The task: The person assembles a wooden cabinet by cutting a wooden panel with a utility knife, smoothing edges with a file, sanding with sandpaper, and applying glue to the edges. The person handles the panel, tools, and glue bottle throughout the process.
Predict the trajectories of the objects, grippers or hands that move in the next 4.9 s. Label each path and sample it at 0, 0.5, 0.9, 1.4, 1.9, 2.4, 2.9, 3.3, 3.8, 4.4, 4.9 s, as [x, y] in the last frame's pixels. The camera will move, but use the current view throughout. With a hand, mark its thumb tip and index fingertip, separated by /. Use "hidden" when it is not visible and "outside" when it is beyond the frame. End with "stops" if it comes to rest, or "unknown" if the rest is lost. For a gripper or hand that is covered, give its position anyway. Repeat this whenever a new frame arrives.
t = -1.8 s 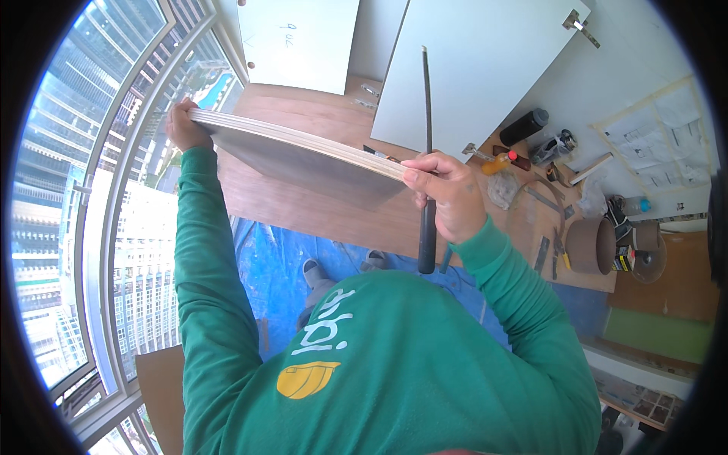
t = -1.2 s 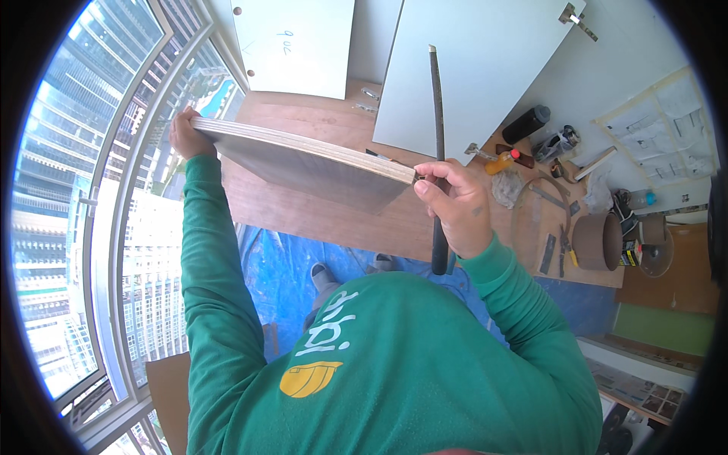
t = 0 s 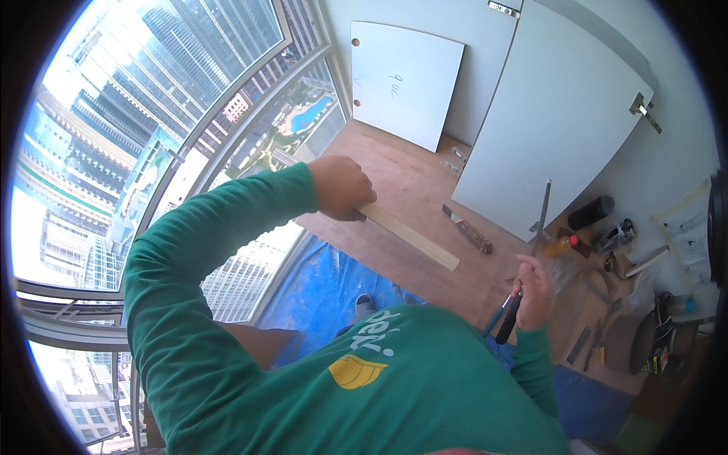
plywood cabinet panel, brown and white faces: [381, 218] [361, 179] [366, 187] [386, 191] [391, 182] [407, 184] [415, 187] stops
long metal file with black handle: [531, 259] [540, 279] [541, 282] [529, 278] [508, 267] [478, 245] [469, 252] [471, 233] [459, 236] [457, 205] [469, 211]
left hand: [359, 216]/[352, 201] [354, 120]/[339, 125] [346, 128]/[341, 133] [368, 122]/[361, 134] [363, 111]/[356, 84] [409, 113]/[414, 113] [416, 109]/[420, 110] [414, 109]/[424, 111] [413, 109]/[428, 106] [413, 105]/[431, 96] [409, 106]/[427, 97]
right hand: [524, 264]/[518, 258] [527, 284]/[520, 278] [522, 287]/[516, 281] [511, 291]/[508, 284] [504, 288]/[511, 258] [496, 281]/[492, 243] [490, 287]/[485, 249] [488, 270]/[484, 233] [480, 267]/[474, 230] [477, 237]/[470, 200] [485, 242]/[480, 206]

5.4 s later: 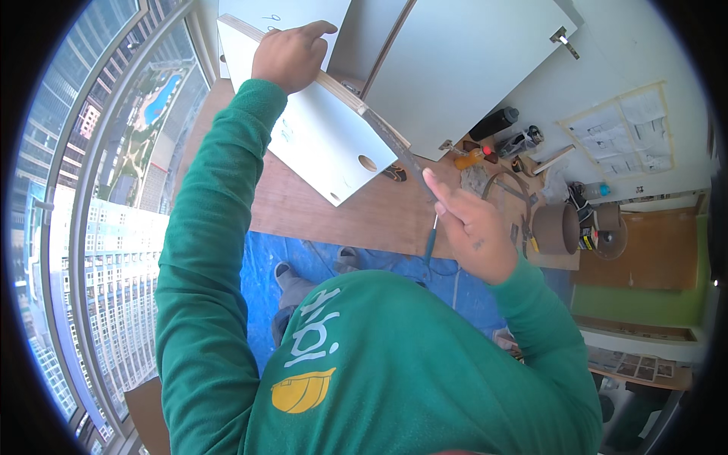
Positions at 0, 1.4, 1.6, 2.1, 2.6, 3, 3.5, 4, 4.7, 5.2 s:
plywood cabinet panel, brown and white faces: [328, 131] [351, 111] [339, 123] [324, 114] [308, 145] [287, 153] [283, 154] [284, 145] [256, 127] [249, 137]
long metal file with black handle: [420, 177] [457, 213] [452, 209] [457, 214] [463, 227] stops
dark sandpaper block: [513, 234] [513, 234] [513, 234] [513, 234] [513, 234] [513, 234] [513, 234] [528, 238] [378, 170] [239, 68]
left hand: [311, 40]/[328, 26] [381, 136]/[376, 115] [368, 144]/[355, 107] [346, 153]/[323, 104] [282, 168]/[250, 143] [249, 188]/[224, 160] [245, 206]/[203, 173] [249, 195]/[210, 161] [302, 196]/[252, 161] [312, 209]/[262, 173]
right hand: [438, 200]/[425, 162] [449, 230]/[457, 218] [445, 229]/[454, 215] [444, 225]/[448, 216] [424, 234]/[425, 229] [437, 229]/[441, 222] [498, 245]/[510, 250] [507, 248]/[513, 254] [400, 203]/[375, 162] [258, 89]/[237, 68]

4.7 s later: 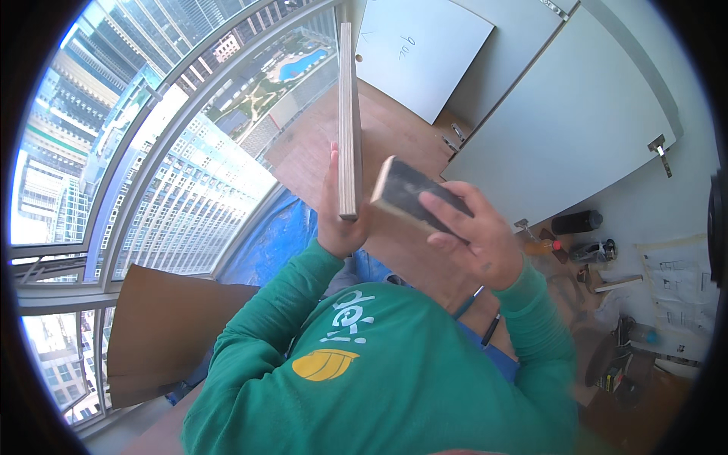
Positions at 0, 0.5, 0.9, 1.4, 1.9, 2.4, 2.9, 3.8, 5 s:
plywood cabinet panel, brown and white faces: [349, 125] [342, 131] [336, 124] [324, 117] [321, 123] [322, 140] [320, 135] [338, 154] [342, 143]
dark sandpaper block: [419, 199] [344, 68] [254, 106] [236, 101] [376, 17] [325, 70] [332, 69] [341, 125] [322, 119]
left hand: [363, 200]/[334, 150] [366, 215]/[336, 163] [357, 217]/[344, 165] [349, 213]/[320, 165] [348, 221]/[312, 171] [341, 215]/[304, 174] [336, 216]/[304, 164] [351, 214]/[336, 171] [340, 214]/[336, 189]
right hand: [433, 242]/[426, 195] [361, 94]/[351, 70] [351, 177]/[318, 144] [339, 171]/[309, 138] [358, 13]/[372, 4] [328, 89]/[327, 60] [329, 77]/[329, 52] [349, 166]/[339, 124] [339, 148]/[335, 109]

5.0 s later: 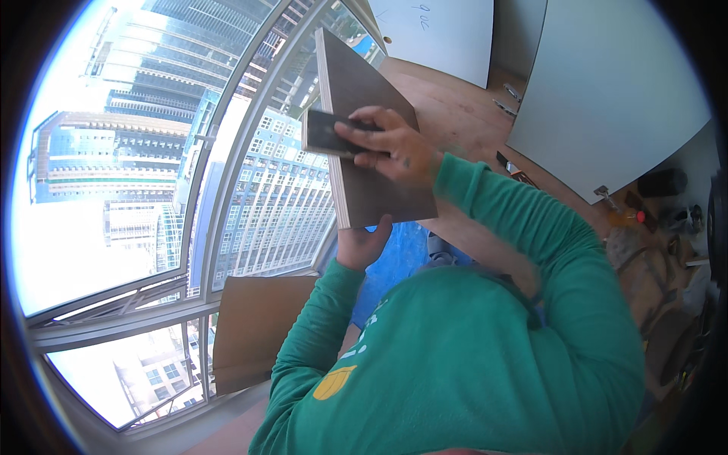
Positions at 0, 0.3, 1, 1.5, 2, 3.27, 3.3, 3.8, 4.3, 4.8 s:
plywood cabinet panel, brown and white faces: [373, 148] [367, 160] [370, 140] [369, 122] [372, 146] [356, 135] [359, 140] [357, 140] [365, 126] [355, 122]
dark sandpaper block: [341, 135] [328, 137] [321, 31] [344, 199] [327, 76] [364, 230] [364, 246] [369, 237] [351, 156] [333, 142]
left hand: [387, 218]/[379, 195] [383, 223]/[374, 202] [388, 222]/[385, 205] [402, 230]/[395, 198] [393, 229]/[386, 199] [395, 223]/[355, 176] [395, 223]/[356, 176] [404, 216]/[347, 166] [406, 201]/[363, 165] [401, 202]/[364, 165]
right hand: [359, 163]/[336, 132] [348, 160]/[322, 136] [330, 45]/[320, 27] [379, 214]/[340, 195] [341, 99]/[325, 69] [382, 222]/[353, 195] [388, 244]/[356, 220] [393, 257]/[360, 235] [391, 170]/[346, 148] [358, 138]/[335, 137]

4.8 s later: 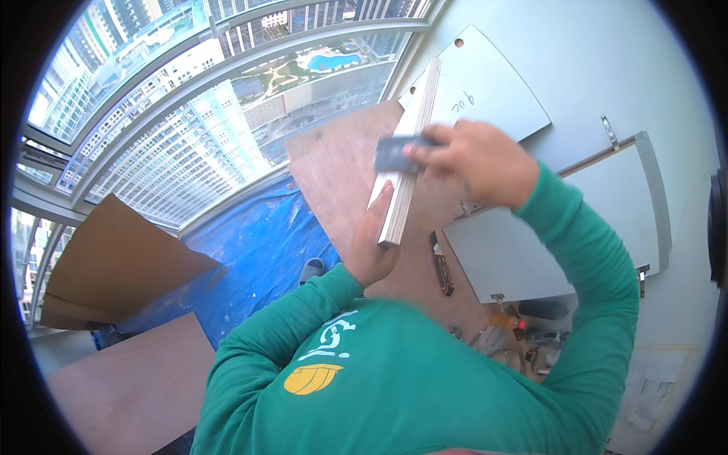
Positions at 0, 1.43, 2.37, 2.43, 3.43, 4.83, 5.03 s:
plywood cabinet panel, brown and white faces: [407, 148] [402, 151] [404, 159] [406, 161] [421, 169] [428, 202] [415, 190]
dark sandpaper block: [407, 155] [441, 61] [416, 255] [412, 259] hidden hidden hidden
left hand: [388, 234]/[390, 187] [379, 237]/[379, 185] [389, 241]/[378, 190] [392, 243]/[377, 190] [449, 140]/[473, 128] [430, 107]/[444, 102] [448, 274]/[486, 267]
right hand: [435, 173]/[412, 153] [448, 81]/[440, 63] [418, 256]/[422, 237] [411, 275]/[416, 257] [394, 261]/[419, 235] [449, 289]/[467, 271] [450, 295]/[463, 281]

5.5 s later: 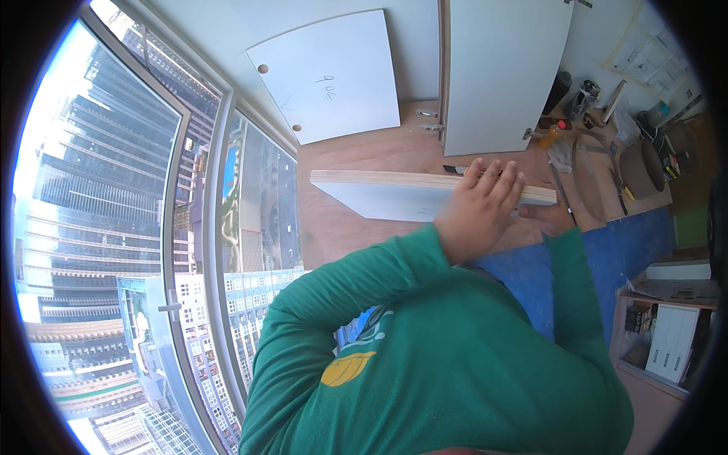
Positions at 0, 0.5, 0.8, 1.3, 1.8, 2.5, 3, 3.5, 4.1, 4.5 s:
plywood cabinet panel, brown and white faces: [421, 197] [425, 199] [425, 199] [423, 200] [424, 200] [434, 200] [429, 198] [427, 208] [465, 214] [468, 197]
left hand: [507, 218]/[517, 172] [300, 173]/[293, 158] [316, 179]/[323, 168] [310, 170]/[329, 169] [304, 169]/[319, 169] [389, 210]/[385, 166] [529, 229]/[558, 192] [304, 211]/[302, 176] [426, 221]/[421, 191] [433, 210]/[422, 192]
right hand: [520, 209]/[515, 186] [521, 212]/[511, 190] [522, 214]/[510, 193] [524, 216]/[512, 196] [525, 217]/[514, 196] [516, 214]/[506, 190] [496, 201]/[499, 174] [493, 230]/[489, 211] [523, 189]/[517, 174] [547, 137]/[547, 140]

